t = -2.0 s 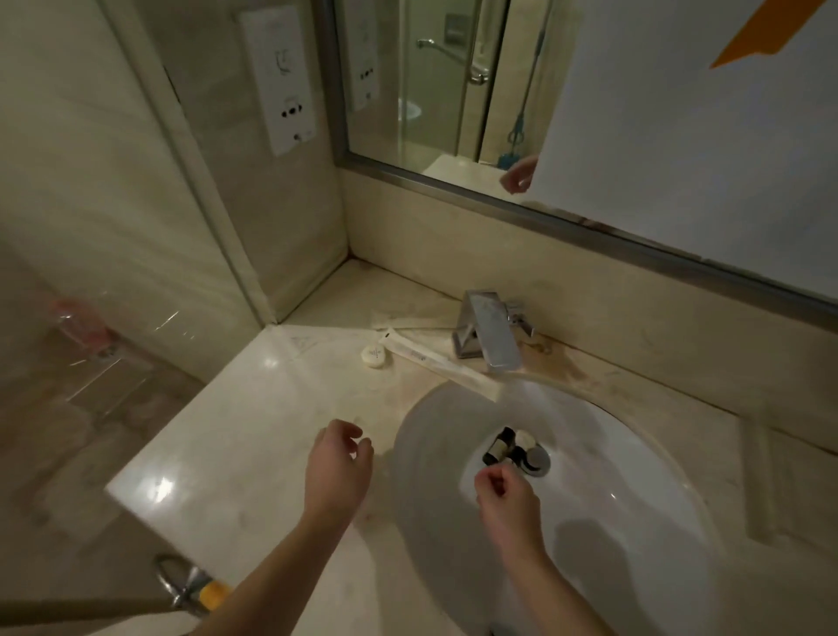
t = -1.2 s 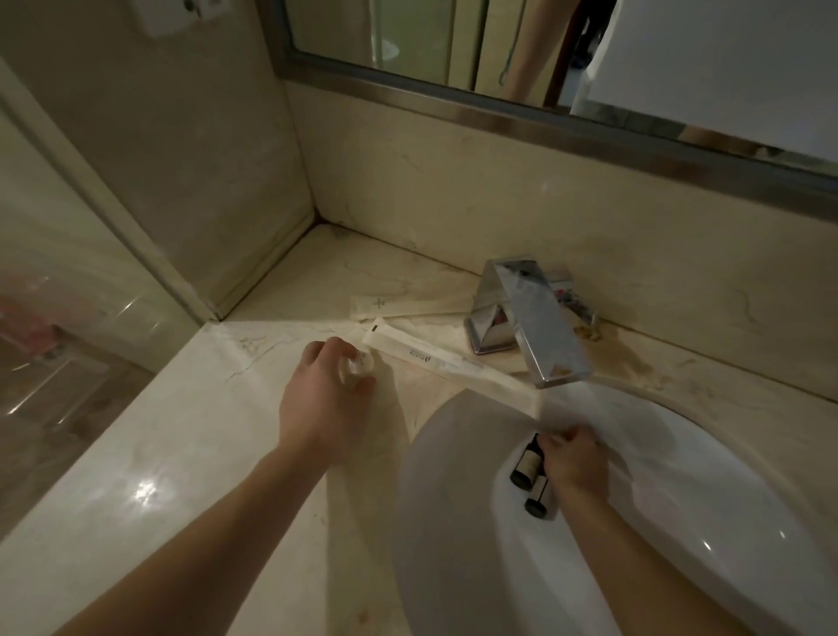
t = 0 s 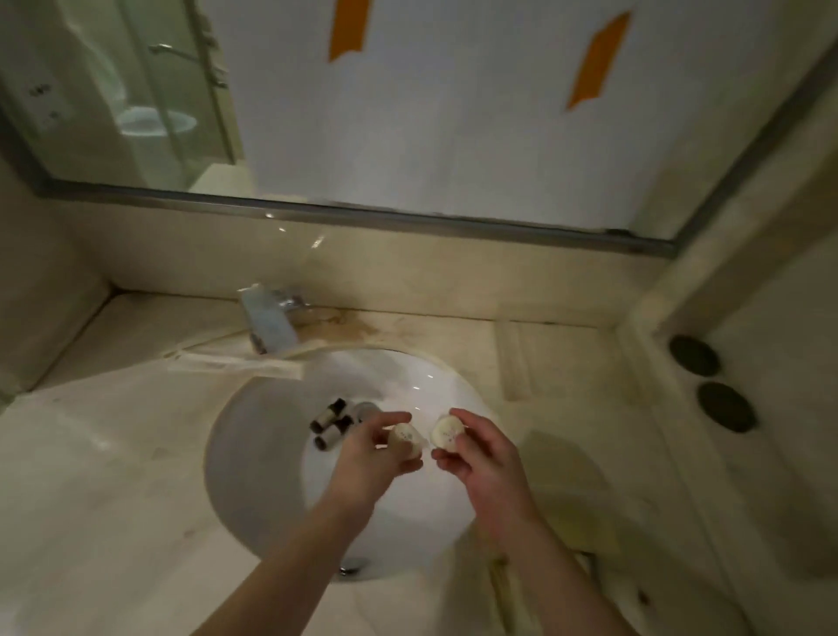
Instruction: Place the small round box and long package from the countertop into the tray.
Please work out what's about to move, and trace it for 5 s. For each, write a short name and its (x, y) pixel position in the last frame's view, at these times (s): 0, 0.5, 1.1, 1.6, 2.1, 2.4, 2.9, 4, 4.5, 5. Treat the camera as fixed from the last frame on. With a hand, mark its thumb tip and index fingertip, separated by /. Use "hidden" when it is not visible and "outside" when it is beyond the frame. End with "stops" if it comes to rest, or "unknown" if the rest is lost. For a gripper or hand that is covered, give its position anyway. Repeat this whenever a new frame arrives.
small round white box: (406, 439) (582, 552) (595, 588) (649, 580) (659, 592) (655, 578) hidden hidden hidden hidden
small round white box: (448, 431) (671, 562) (641, 544) (649, 545) (659, 547) stops
long white package: (238, 365) (238, 365) (238, 365) (238, 365) (238, 365) (238, 365) (238, 365) (242, 366) (251, 383) (351, 443)
long white package: (212, 340) (212, 340) (212, 340) (212, 340) (212, 340) (212, 340) (212, 340) (210, 336) (170, 350) (237, 439)
left hand: (415, 447)/(415, 424) (578, 555)/(577, 529) (585, 592)/(580, 566) (641, 592)/(620, 567) (631, 592)/(619, 581) (589, 554)/(580, 552) (311, 496)/(309, 496) (167, 352)/(158, 348) (137, 370)/(128, 363) (156, 487)/(171, 479)
right hand: (455, 437)/(449, 418) (667, 551)/(664, 537) (633, 531)/(633, 527) (638, 589)/(624, 543) (648, 621)/(640, 565) (644, 617)/(652, 578) (416, 487)/(414, 483) (278, 371)/(280, 370) (292, 383)/(289, 374) (407, 420)/(405, 434)

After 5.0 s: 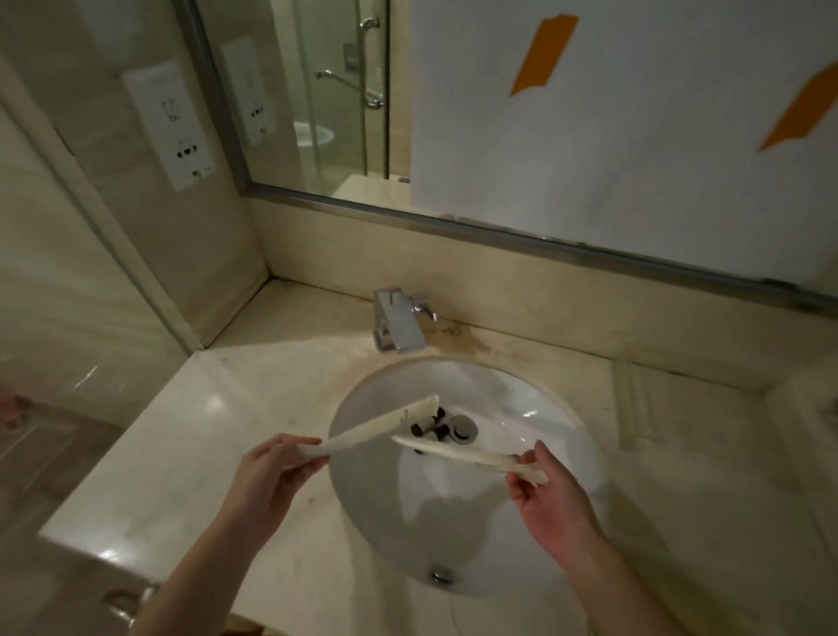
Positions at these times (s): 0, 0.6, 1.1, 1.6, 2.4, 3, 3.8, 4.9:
long white package: (467, 455) (679, 590) (702, 617) outside outside stops
long white package: (371, 428) (585, 577) (637, 616) outside outside outside outside outside
left hand: (303, 454)/(320, 451) (518, 554)/(518, 532) (569, 601)/(564, 560) (584, 630)/(578, 580) outside outside (634, 635)/(645, 617) outside
right hand: (525, 446)/(524, 460) (768, 611)/(782, 623) outside/(805, 620) outside outside outside outside outside

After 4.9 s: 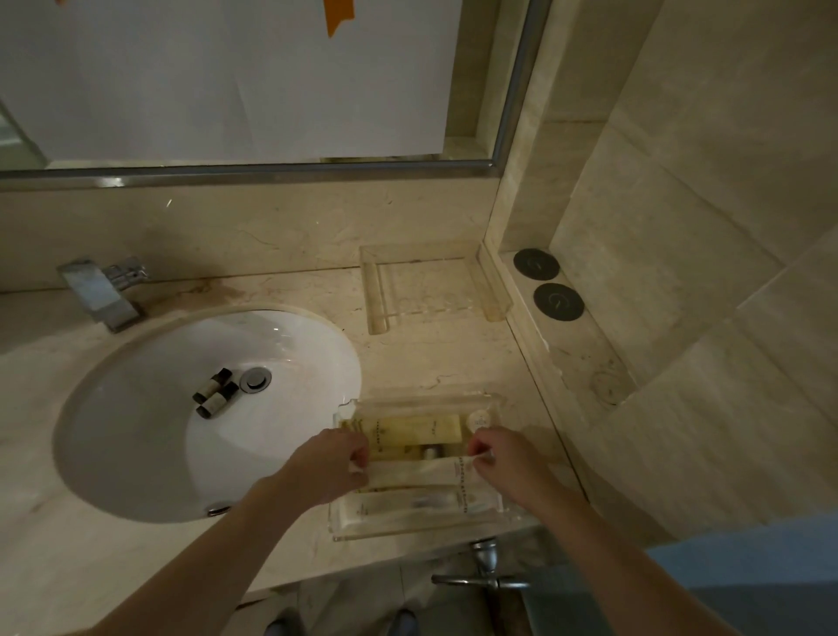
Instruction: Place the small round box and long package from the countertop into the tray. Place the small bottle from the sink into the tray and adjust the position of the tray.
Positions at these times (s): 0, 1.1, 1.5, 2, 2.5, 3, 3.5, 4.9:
small dark bottle with white label: (212, 386) (212, 386) (212, 386) (211, 380) (172, 353) (306, 401) (374, 454) (371, 467)
small dark bottle with white label: (217, 400) (217, 400) (217, 400) (231, 390) (213, 365) (396, 391) (421, 443) (372, 439)
left hand: (366, 475)/(363, 466) (230, 436)/(213, 448) (159, 403)/(165, 407) (210, 384)/(203, 395) (159, 370)/(171, 371) (292, 417)/(302, 404) (350, 446)/(359, 451) (359, 467)/(365, 444)
right hand: (477, 458)/(468, 454) (324, 414)/(315, 410) (229, 404)/(238, 395) (221, 381)/(225, 381) (227, 348)/(219, 359) (416, 371)/(412, 389) (441, 428)/(436, 436) (393, 419)/(394, 434)

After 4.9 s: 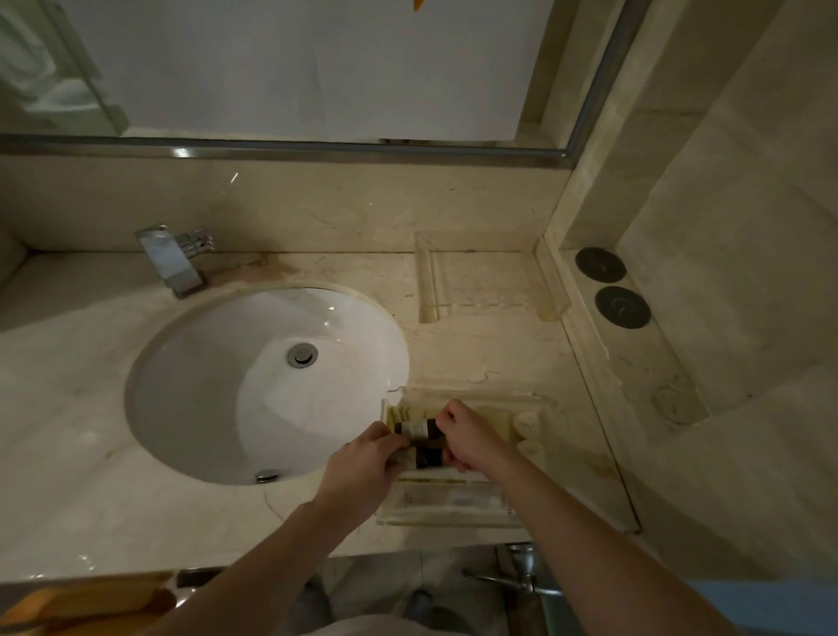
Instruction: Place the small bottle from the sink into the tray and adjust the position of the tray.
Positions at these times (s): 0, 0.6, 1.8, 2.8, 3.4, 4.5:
small dark bottle with white label: (418, 458) (417, 457) (453, 339) stops
small dark bottle with white label: (419, 429) (423, 437) (452, 326) stops
clear plastic toiletry tray: (465, 460) (465, 460) (458, 461) (482, 371) (492, 357) (490, 324)
left hand: (406, 455)/(412, 433) (406, 474)/(413, 460) (372, 447)/(376, 455) (409, 372)/(411, 384) (422, 352)/(424, 366) (448, 353)/(443, 308)
right hand: (442, 412)/(441, 427) (430, 417)/(437, 429) (524, 408)/(523, 415) (561, 392)/(559, 400) (579, 355)/(557, 369) (544, 360)/(559, 356)

